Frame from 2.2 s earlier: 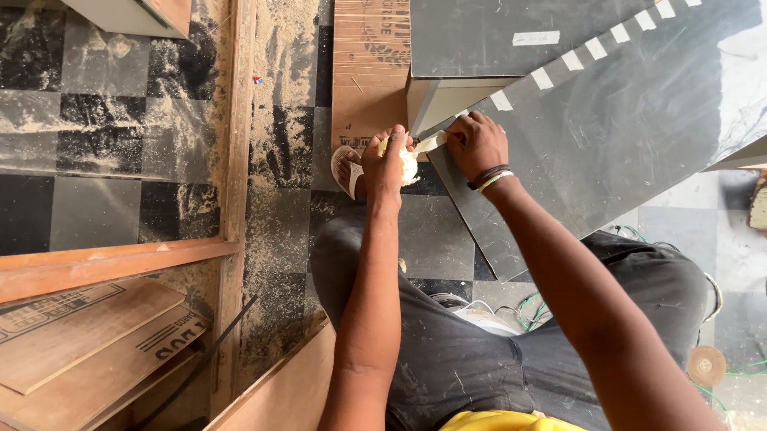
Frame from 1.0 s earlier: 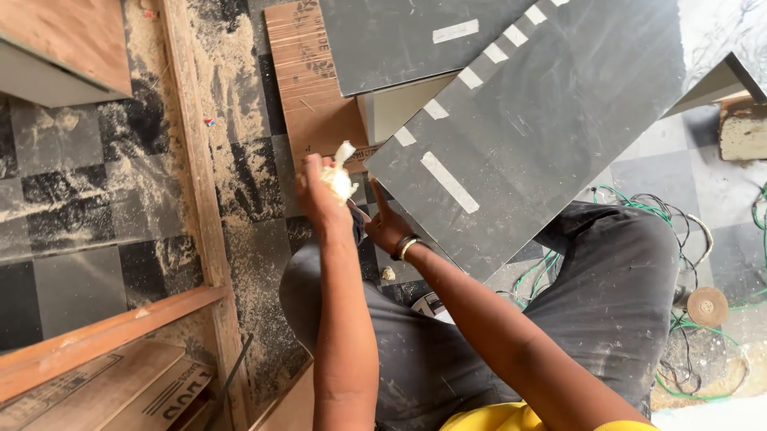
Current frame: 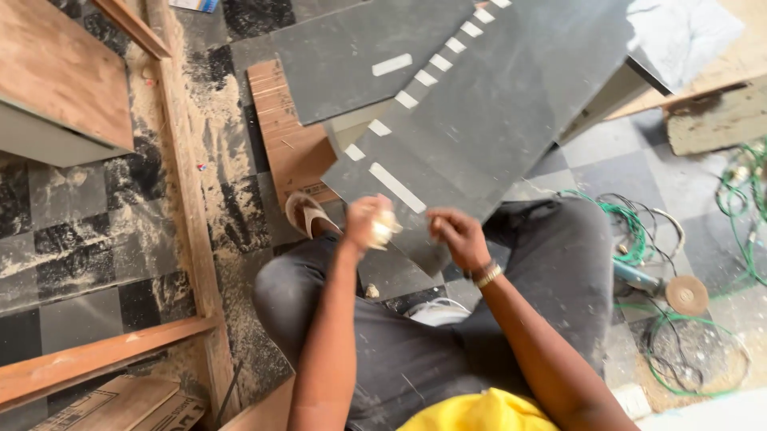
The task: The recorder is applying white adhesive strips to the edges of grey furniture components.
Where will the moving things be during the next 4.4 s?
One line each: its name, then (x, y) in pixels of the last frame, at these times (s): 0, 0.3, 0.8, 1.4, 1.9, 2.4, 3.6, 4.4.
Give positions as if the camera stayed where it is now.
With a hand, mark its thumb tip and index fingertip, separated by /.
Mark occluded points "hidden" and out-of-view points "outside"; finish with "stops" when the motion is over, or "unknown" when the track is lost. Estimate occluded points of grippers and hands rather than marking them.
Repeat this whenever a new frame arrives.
long grey laminated panel: (491, 102) (502, 96) (546, 112) (612, 111) (631, 103) (689, 114) (694, 96) (694, 96)
crumpled wad of masking tape: (382, 226) (367, 218) (437, 265) (505, 267) (527, 255) (573, 237) (553, 189) (564, 197)
left hand: (385, 202)/(390, 205) (378, 186)/(368, 198) (453, 243)/(446, 255) (524, 249)/(517, 262) (544, 233)/(538, 243) (598, 218)/(588, 226) (577, 194)/(560, 195) (589, 197)/(581, 199)
right hand: (433, 226)/(425, 221) (499, 192)/(510, 184) (544, 208)/(544, 221) (640, 191)/(636, 212) (655, 192)/(658, 198) (634, 190)/(633, 183) (589, 178)/(593, 169) (622, 180)/(625, 178)

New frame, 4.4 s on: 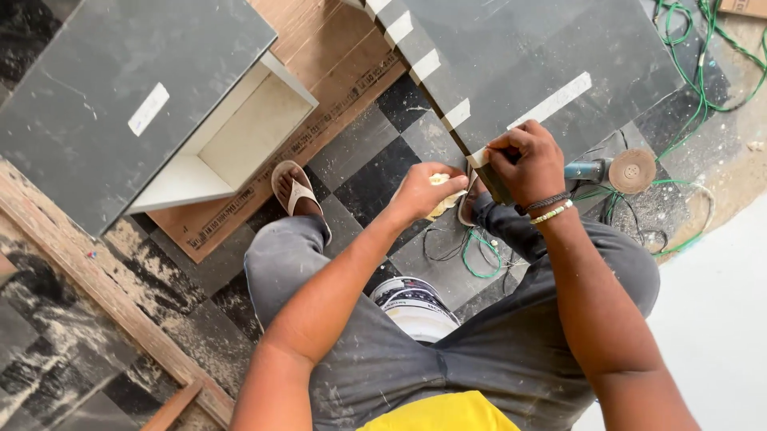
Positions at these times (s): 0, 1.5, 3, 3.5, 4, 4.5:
crumpled wad of masking tape: (441, 192) (417, 157) (402, 177) (399, 151) hidden hidden
left hand: (465, 184)/(463, 180) (427, 159)/(422, 138) (417, 140)/(419, 154) (418, 147)/(409, 147) (455, 122)/(448, 126) (474, 117)/(461, 122)
right hand: (491, 151)/(495, 146) (439, 146)/(460, 110) (413, 167)/(422, 163) (436, 171)/(450, 108) (479, 142)/(490, 93) (489, 135)/(497, 91)

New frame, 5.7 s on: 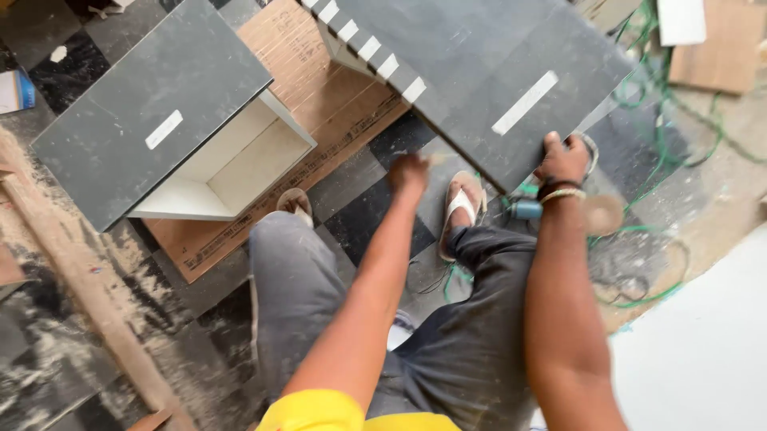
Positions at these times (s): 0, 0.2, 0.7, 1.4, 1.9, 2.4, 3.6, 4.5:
crumpled wad of masking tape: hidden hidden (366, 312) (370, 302) (339, 211) hidden (304, 197) (326, 173)
white printed plastic bucket: (399, 330) (399, 330) (381, 299) (383, 303) (351, 303) (356, 288) (326, 279) (326, 279)
left hand: (427, 158)/(417, 167) (401, 217)/(396, 215) (391, 334)/(374, 323) (392, 322)/(386, 312) (343, 215)/(348, 202) (350, 301)/(354, 293) (314, 175)/(321, 174) (332, 159)/(342, 157)
right hand: (551, 131)/(552, 132) (545, 121)/(552, 122) (565, 88)/(592, 59) (434, 146)/(450, 96) (438, 172)/(444, 146) (458, 165)/(468, 152) (397, 123)/(402, 87) (391, 122)/(406, 109)

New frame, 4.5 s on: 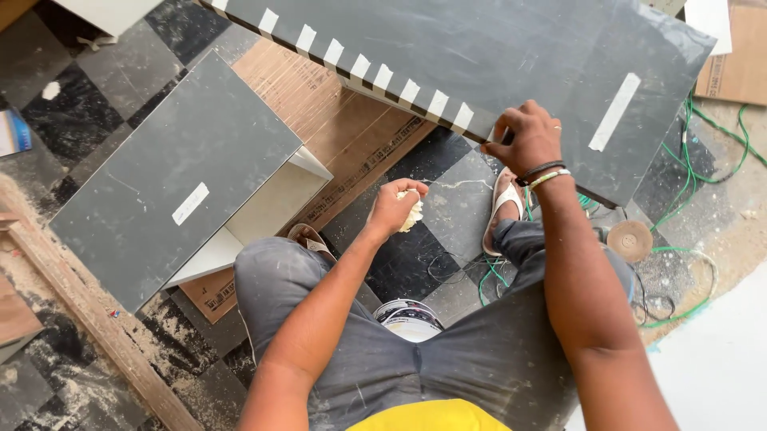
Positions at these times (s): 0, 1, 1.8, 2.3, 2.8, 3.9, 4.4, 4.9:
crumpled wad of masking tape: (410, 211) (443, 154) (433, 154) (436, 156) (436, 160) (416, 152) (424, 146) (431, 159)
left hand: (416, 196)/(425, 192) (451, 135)/(458, 135) (443, 135)/(454, 131) (445, 134)/(455, 130) (443, 140)/(452, 137) (422, 139)/(430, 138) (409, 119)/(435, 127) (426, 115)/(442, 125)
right hand: (482, 152)/(499, 138) (473, 180)/(475, 174) (471, 151)/(471, 146) (480, 153)/(469, 159) (418, 182)/(424, 174) (452, 147)/(463, 119) (439, 155)/(443, 129) (440, 137)/(440, 130)

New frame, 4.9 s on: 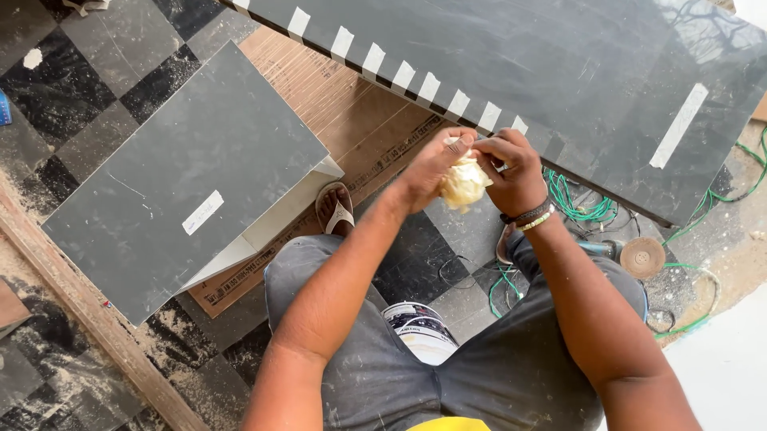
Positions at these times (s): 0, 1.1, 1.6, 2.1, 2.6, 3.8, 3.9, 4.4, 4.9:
crumpled wad of masking tape: (463, 178) (470, 183) (464, 176) (475, 168) (446, 180) (440, 174) (440, 170) (445, 165) (428, 180)
left hand: (463, 131)/(476, 141) (489, 185)/(474, 160) (470, 151)/(471, 161) (492, 156)/(484, 147) (462, 171)/(459, 133) (458, 167)/(452, 156) (460, 162)/(452, 153) (460, 155)/(450, 136) (442, 170)/(455, 149)
right hand: (474, 155)/(474, 147) (507, 150)/(528, 118) (523, 128)/(529, 127) (486, 194)/(497, 167) (454, 206)/(452, 197) (499, 114)/(503, 108) (500, 107)/(505, 109) (459, 181)/(464, 158) (454, 148)/(450, 151)

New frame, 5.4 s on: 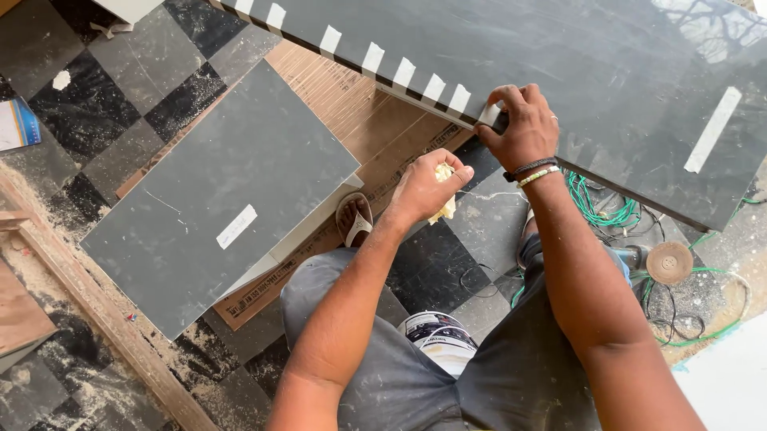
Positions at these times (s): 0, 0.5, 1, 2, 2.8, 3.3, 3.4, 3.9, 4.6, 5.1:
left hand: (471, 171)/(458, 174) (474, 173)/(459, 174) (474, 172)/(457, 172) (451, 177)/(447, 150) (456, 158)/(448, 160) (472, 160)/(454, 149) (471, 159)/(454, 150) (471, 162)/(451, 151) (464, 159)/(446, 147) (449, 172)/(433, 147)
right hand: (479, 128)/(492, 100) (479, 131)/(492, 102) (484, 116)/(487, 103) (456, 168)/(466, 136) (487, 127)/(489, 113) (457, 122)/(469, 89) (460, 119)/(471, 89) (467, 111)/(476, 87) (469, 146)/(466, 129) (452, 169)/(450, 166)

